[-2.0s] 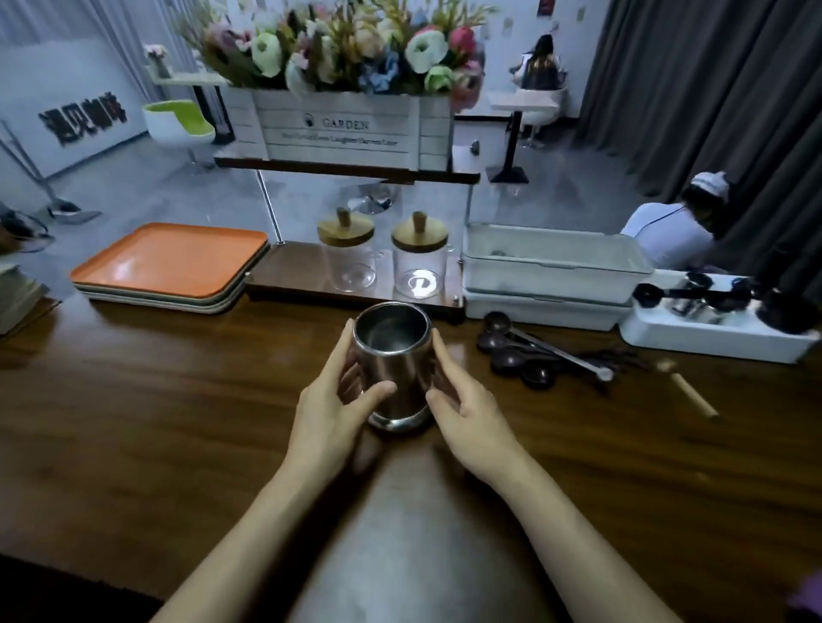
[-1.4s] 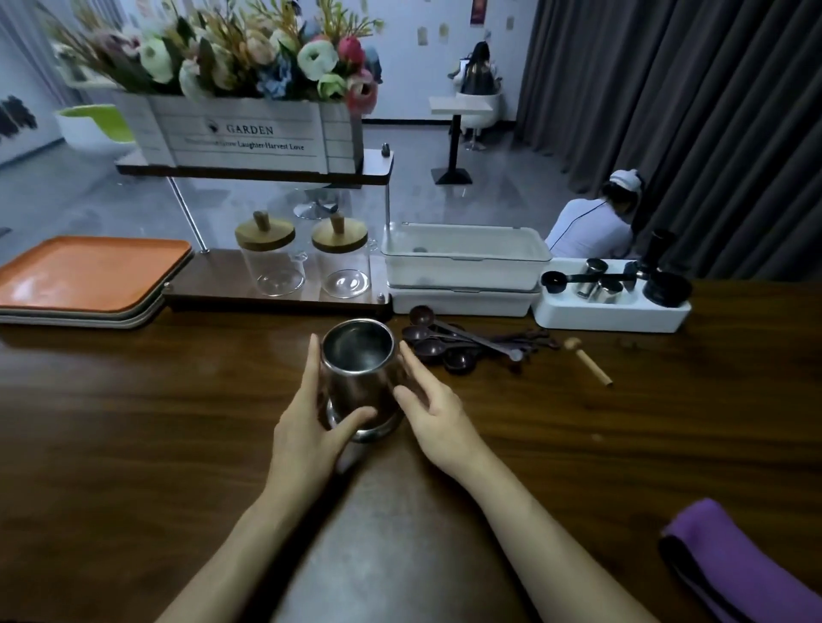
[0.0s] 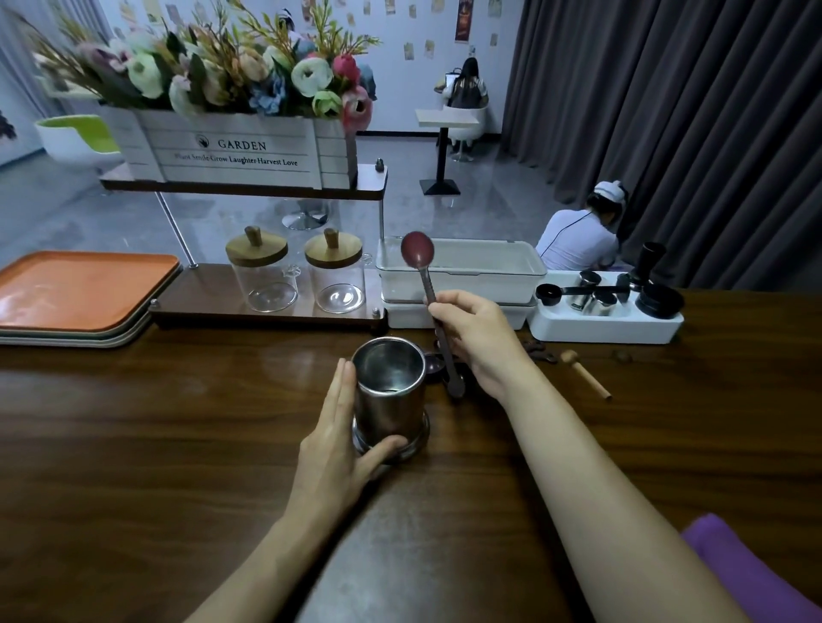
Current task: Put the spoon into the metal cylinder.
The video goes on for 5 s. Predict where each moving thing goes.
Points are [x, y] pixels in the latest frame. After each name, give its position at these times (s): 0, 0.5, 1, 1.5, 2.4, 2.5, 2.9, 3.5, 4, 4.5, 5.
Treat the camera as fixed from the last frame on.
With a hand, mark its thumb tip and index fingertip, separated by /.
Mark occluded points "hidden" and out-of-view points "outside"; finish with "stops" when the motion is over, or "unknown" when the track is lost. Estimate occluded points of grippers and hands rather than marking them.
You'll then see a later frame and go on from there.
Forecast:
reddish long-handled spoon: [434, 312] [423, 317] [405, 331] [380, 344] stops
dark purple long-handled spoon: hidden hidden hidden hidden [453, 344] [443, 341] [456, 316] [425, 331] [417, 345] [400, 348] [400, 348]
right hand: [431, 307]/[424, 304] [423, 310]/[419, 312] [401, 341]/[396, 334] [426, 332]/[421, 333] [444, 345]/[446, 347] [444, 340]/[444, 343] [455, 317]/[454, 320] [446, 311]/[442, 327] [425, 346]/[423, 357] [471, 358]/[468, 340] [480, 346]/[483, 340]

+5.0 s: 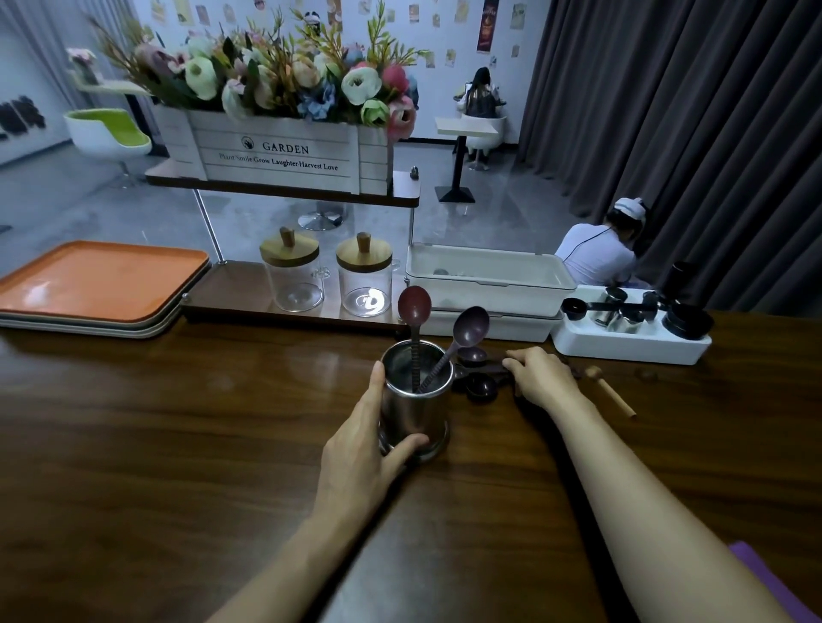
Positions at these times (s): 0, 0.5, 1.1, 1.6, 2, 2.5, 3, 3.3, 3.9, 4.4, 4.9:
dark purple long-handled spoon: hidden [507, 367] [536, 323] [473, 329] [477, 337] [445, 359] stops
dark purple long-handled spoon: hidden hidden [499, 410] [499, 410] [499, 410] [499, 410] [499, 410] [493, 394] [520, 393] [530, 394] [495, 336]
right hand: [505, 357]/[507, 351] [500, 358]/[502, 366] [535, 313]/[523, 306] [483, 317]/[474, 308] [482, 329]/[471, 327] [445, 360]/[450, 353] [508, 387]/[513, 380] [488, 385]/[490, 366] [516, 387]/[515, 360] [531, 381]/[535, 353] [497, 329]/[505, 311]

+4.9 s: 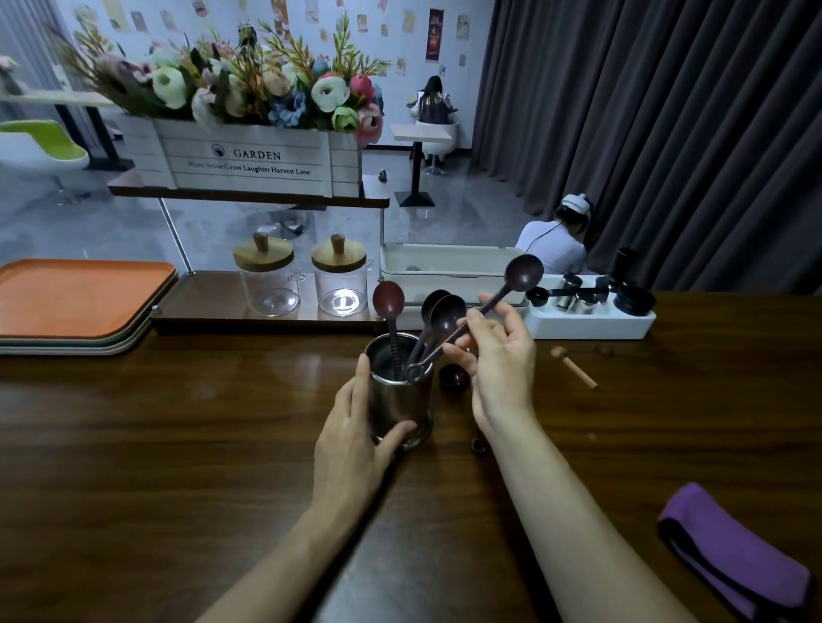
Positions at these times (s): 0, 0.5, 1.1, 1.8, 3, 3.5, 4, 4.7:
metal cylinder: [399, 392] [402, 395] [401, 399] [424, 401] [417, 401] [416, 397] [416, 392] [412, 387]
dark purple long-handled spoon: [471, 320] [446, 338] [430, 336] stops
dark purple long-handled spoon: [470, 388] [470, 388] [470, 388] [488, 389] [448, 341] [439, 340] [447, 336] [447, 336]
dark round measuring scoop: [490, 363] [490, 363] [490, 363] [490, 363] hidden hidden [483, 367] [482, 386]
left hand: [413, 426]/[356, 353] [414, 421]/[366, 356] [411, 421]/[370, 366] [441, 417]/[390, 377] [431, 420]/[385, 352] [432, 418]/[383, 352] [433, 412]/[379, 354] [432, 405]/[376, 351]
right hand: [472, 313]/[478, 297] [422, 350]/[426, 345] [466, 367]/[456, 363] [470, 374]/[477, 349] [436, 354]/[442, 352] [445, 342]/[440, 351] [482, 367]/[476, 346] [489, 387]/[478, 372]

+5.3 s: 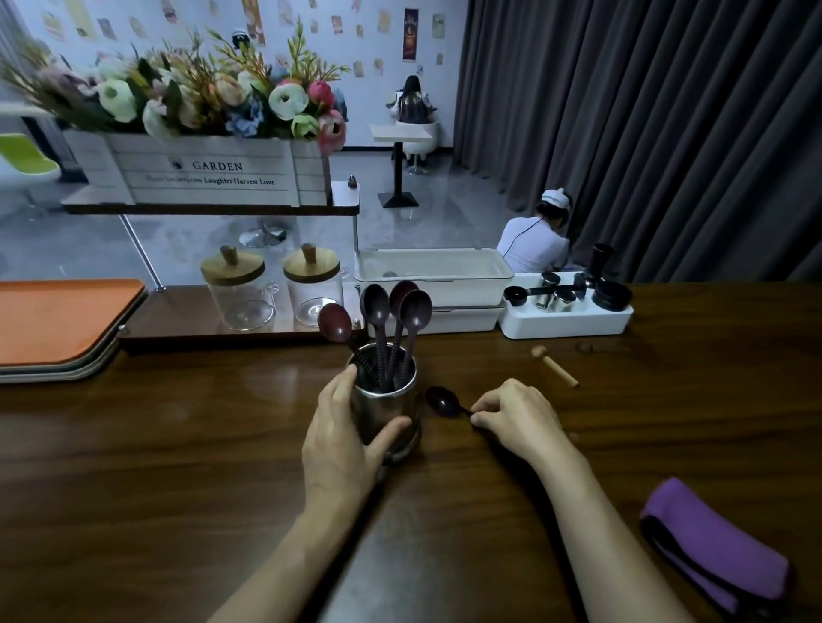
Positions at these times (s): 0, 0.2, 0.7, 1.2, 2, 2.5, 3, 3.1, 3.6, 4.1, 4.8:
metal cylinder: [385, 403] [384, 405] [386, 406] [390, 413] [352, 409] [146, 347] [144, 302] [146, 300] [155, 291] stops
dark round measuring scoop: [478, 417] [474, 382] [466, 306] [420, 353] [208, 270] [208, 270] [208, 270] [208, 270] hidden hidden hidden
left hand: [405, 423]/[350, 365] [404, 424]/[348, 366] [396, 424]/[351, 369] [401, 430]/[355, 375] [351, 423]/[306, 369] [123, 335]/[98, 296] [117, 300]/[104, 263] [119, 295]/[106, 260] [131, 285]/[114, 250] [134, 288]/[116, 253] [225, 299]/[192, 261]
right hand: [471, 413]/[472, 410] [469, 378]/[464, 377] [471, 298]/[471, 292] [407, 366]/[410, 363] [358, 415]/[367, 357] [132, 337]/[148, 301] [129, 295]/[152, 261] [131, 291]/[155, 258] [134, 278]/[154, 249] [141, 286]/[167, 254] [232, 305]/[271, 277]

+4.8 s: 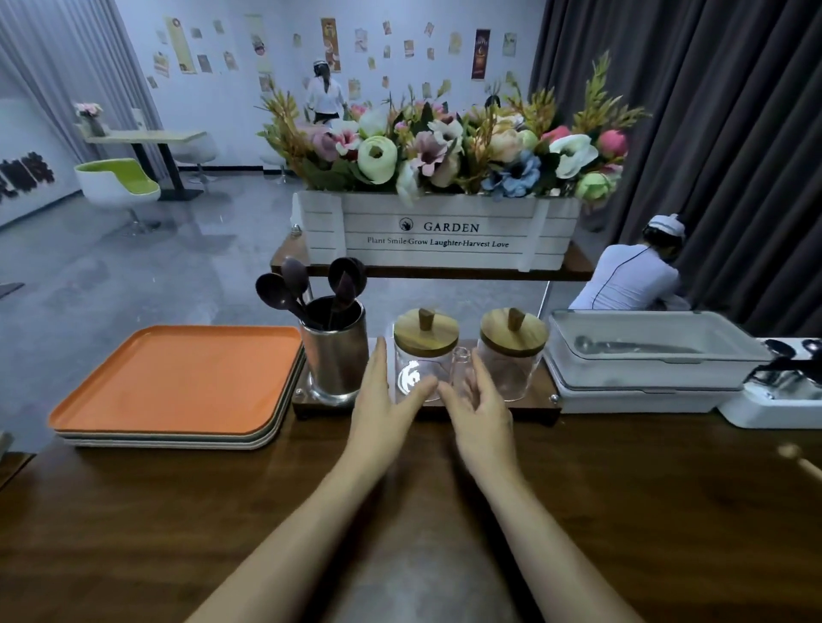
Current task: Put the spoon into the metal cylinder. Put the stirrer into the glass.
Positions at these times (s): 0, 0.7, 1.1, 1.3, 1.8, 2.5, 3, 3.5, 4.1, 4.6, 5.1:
clear glass mug: [424, 372] [430, 394] [542, 472] [665, 519] [809, 550] [788, 515] [766, 512] [765, 508] stops
round wooden lid with knob: [426, 331] [433, 354] [559, 432] [701, 480] outside outside outside [811, 469] [807, 466] [797, 463] [789, 460]
left hand: [436, 378]/[398, 331] [443, 397]/[405, 342] [582, 503]/[527, 420] [757, 573]/[640, 460] outside/[793, 493] outside/[761, 452] outside/[780, 463] outside/[789, 464] outside/[769, 457] outside/[776, 460] outside/[767, 455]
right hand: [439, 384]/[472, 347] [441, 397]/[459, 351] [579, 486]/[594, 431] [728, 543]/[737, 481] outside outside outside/[812, 444] outside/[807, 437] outside/[819, 454] outside/[821, 453] outside/[819, 452]

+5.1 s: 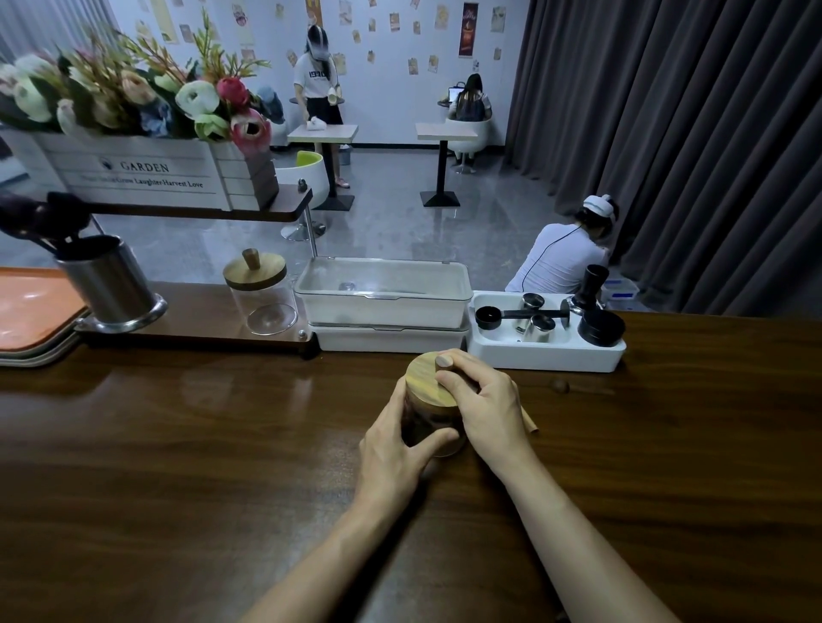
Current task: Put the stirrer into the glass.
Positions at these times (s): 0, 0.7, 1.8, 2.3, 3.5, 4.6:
round wooden lid with knob: [441, 379] [439, 378] [500, 474] stops
small wooden stirrer spoon: [525, 416] [525, 416] [525, 416] [516, 404] [511, 408] [510, 399]
left hand: [459, 430]/[418, 373] [458, 430]/[421, 374] [449, 432]/[402, 365] stops
right hand: [444, 374]/[437, 366] [443, 373]/[433, 360] [496, 472]/[503, 468] [519, 413]/[525, 391] [518, 413]/[517, 406] [532, 403]/[524, 392]

